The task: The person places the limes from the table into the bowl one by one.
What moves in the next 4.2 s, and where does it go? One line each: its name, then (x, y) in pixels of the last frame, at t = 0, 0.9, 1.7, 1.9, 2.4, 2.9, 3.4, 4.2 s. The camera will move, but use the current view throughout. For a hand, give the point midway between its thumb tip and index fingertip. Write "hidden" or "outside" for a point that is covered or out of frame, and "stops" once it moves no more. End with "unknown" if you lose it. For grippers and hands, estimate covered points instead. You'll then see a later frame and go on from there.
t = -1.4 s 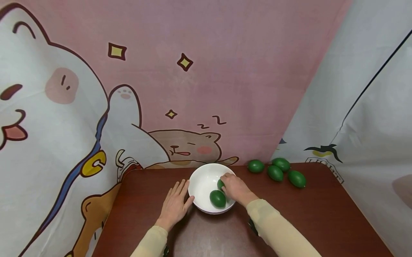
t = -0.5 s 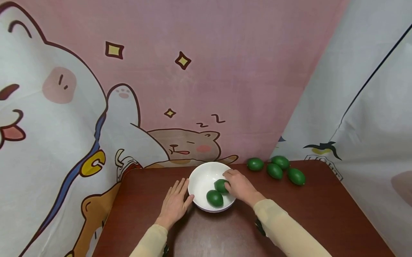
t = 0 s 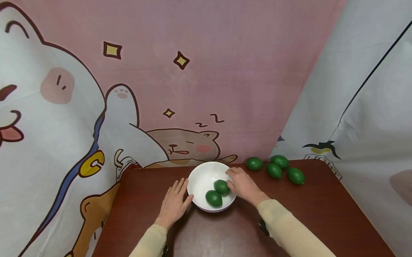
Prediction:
right hand: (232, 177) (240, 172) (249, 165) (250, 164) (255, 162) stops

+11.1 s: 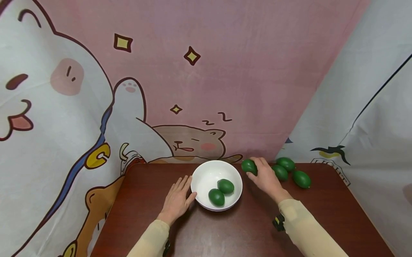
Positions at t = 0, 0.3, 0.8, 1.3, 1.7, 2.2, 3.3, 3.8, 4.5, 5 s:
green lime: hidden (248, 167) (246, 169) (241, 172) (237, 176) (230, 182) (220, 188) (215, 189) (209, 191) (207, 191)

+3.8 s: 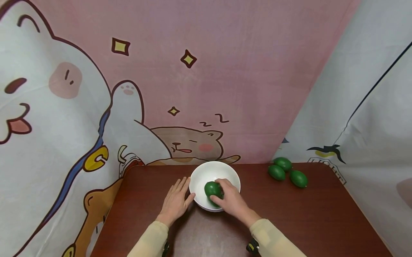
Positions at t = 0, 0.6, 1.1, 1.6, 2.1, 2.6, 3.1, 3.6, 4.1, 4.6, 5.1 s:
green lime: (213, 190) (208, 191) (205, 192) (204, 192) (202, 192) (202, 194) (203, 195) stops
right hand: (216, 190) (210, 191) (208, 191) (206, 191) (205, 192) (204, 193) (206, 194) (209, 192) (213, 190) (216, 189) (225, 186)

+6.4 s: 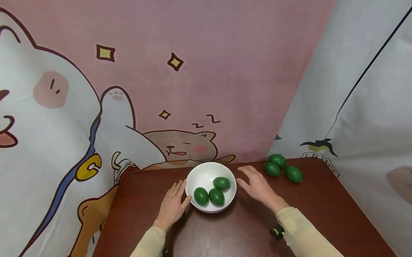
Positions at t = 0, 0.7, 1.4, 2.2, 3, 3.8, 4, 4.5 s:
right hand: (242, 174) (253, 170) (265, 167) (271, 164) (275, 164) stops

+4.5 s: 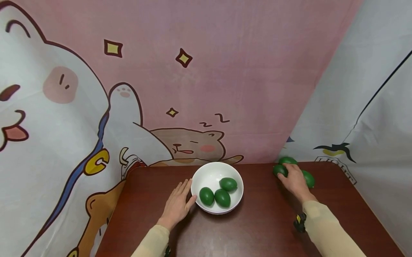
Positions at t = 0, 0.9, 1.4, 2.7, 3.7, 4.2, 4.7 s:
green lime: (281, 171) (280, 171) (280, 173) (282, 176) (280, 177) (275, 176) (267, 176)
right hand: (286, 169) (287, 171) (286, 173) (289, 175) (285, 176) (280, 175) (273, 175)

